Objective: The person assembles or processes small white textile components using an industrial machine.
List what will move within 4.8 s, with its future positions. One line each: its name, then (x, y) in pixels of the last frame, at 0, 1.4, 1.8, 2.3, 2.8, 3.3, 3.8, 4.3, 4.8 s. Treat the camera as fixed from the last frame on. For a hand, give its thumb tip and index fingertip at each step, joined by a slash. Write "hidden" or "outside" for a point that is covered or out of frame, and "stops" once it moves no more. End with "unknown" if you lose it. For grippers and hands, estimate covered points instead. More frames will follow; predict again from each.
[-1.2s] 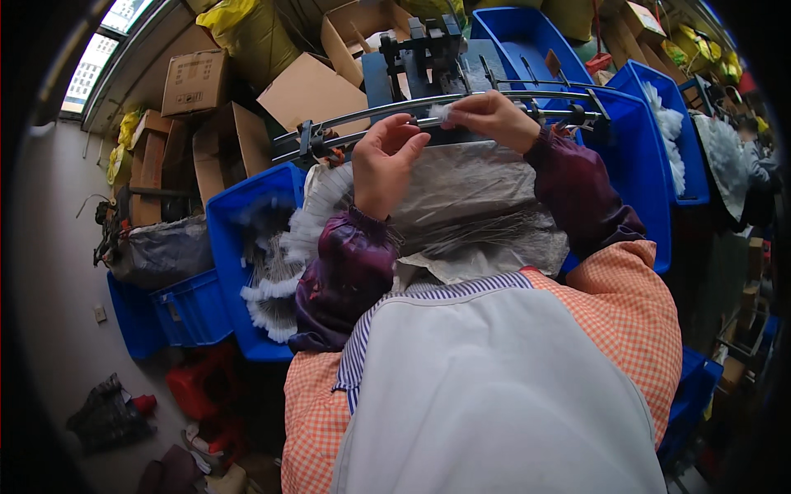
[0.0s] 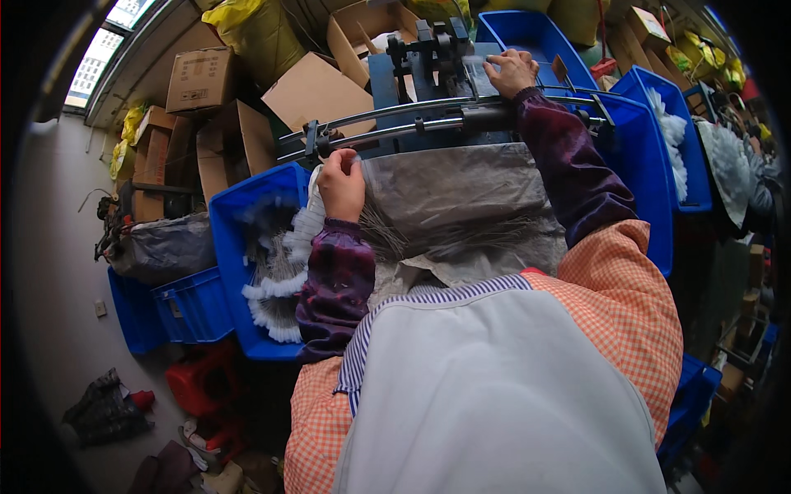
white-tipped wire brush: (351, 162) (358, 150) (445, 136) (475, 59) (473, 57) (479, 62) hidden hidden hidden
black sliding machine carriage: (486, 117) (495, 116) (495, 116) (495, 116) (495, 116) (493, 118) (454, 120) (464, 118) (496, 116)
left hand: (357, 162)/(352, 155) (346, 140)/(344, 132) (430, 133)/(428, 127) (365, 175)/(353, 166) (363, 171)/(354, 161) (364, 172)/(359, 167) (355, 160)/(351, 157) (334, 149)/(331, 146) (330, 136)/(328, 129)
right hand: (487, 65)/(490, 59) (502, 56)/(501, 54) (479, 128)/(470, 131) (484, 62)/(481, 58) (481, 62)/(478, 58) (490, 65)/(493, 58) (460, 68)/(461, 65) (470, 68)/(470, 61) (498, 58)/(498, 53)

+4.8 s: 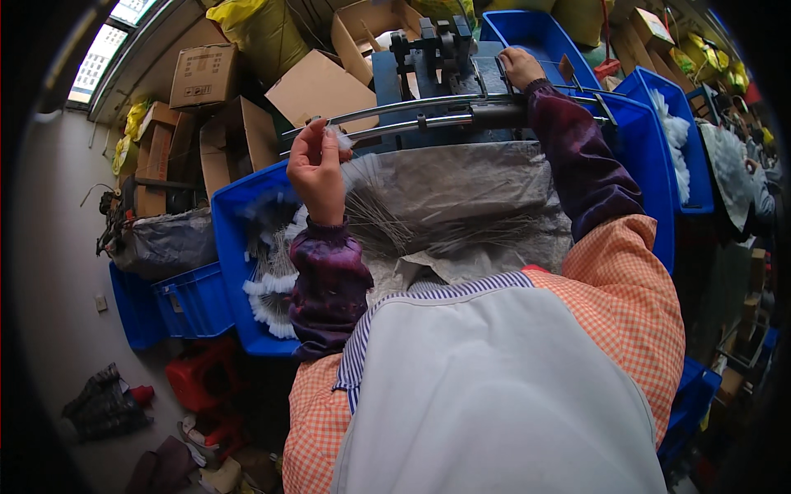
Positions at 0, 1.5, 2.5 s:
white-tipped wire brush: (341, 140) (477, 55) hidden
white-tipped wire brush: hidden (358, 141) (478, 212)
black sliding machine carriage: (497, 114) (497, 114) (451, 119)
left hand: (331, 131)/(329, 125) (353, 132)/(349, 123) (472, 212)/(471, 203)
right hand: (499, 56)/(499, 52) (484, 58)/(483, 54) (459, 66)/(462, 60)

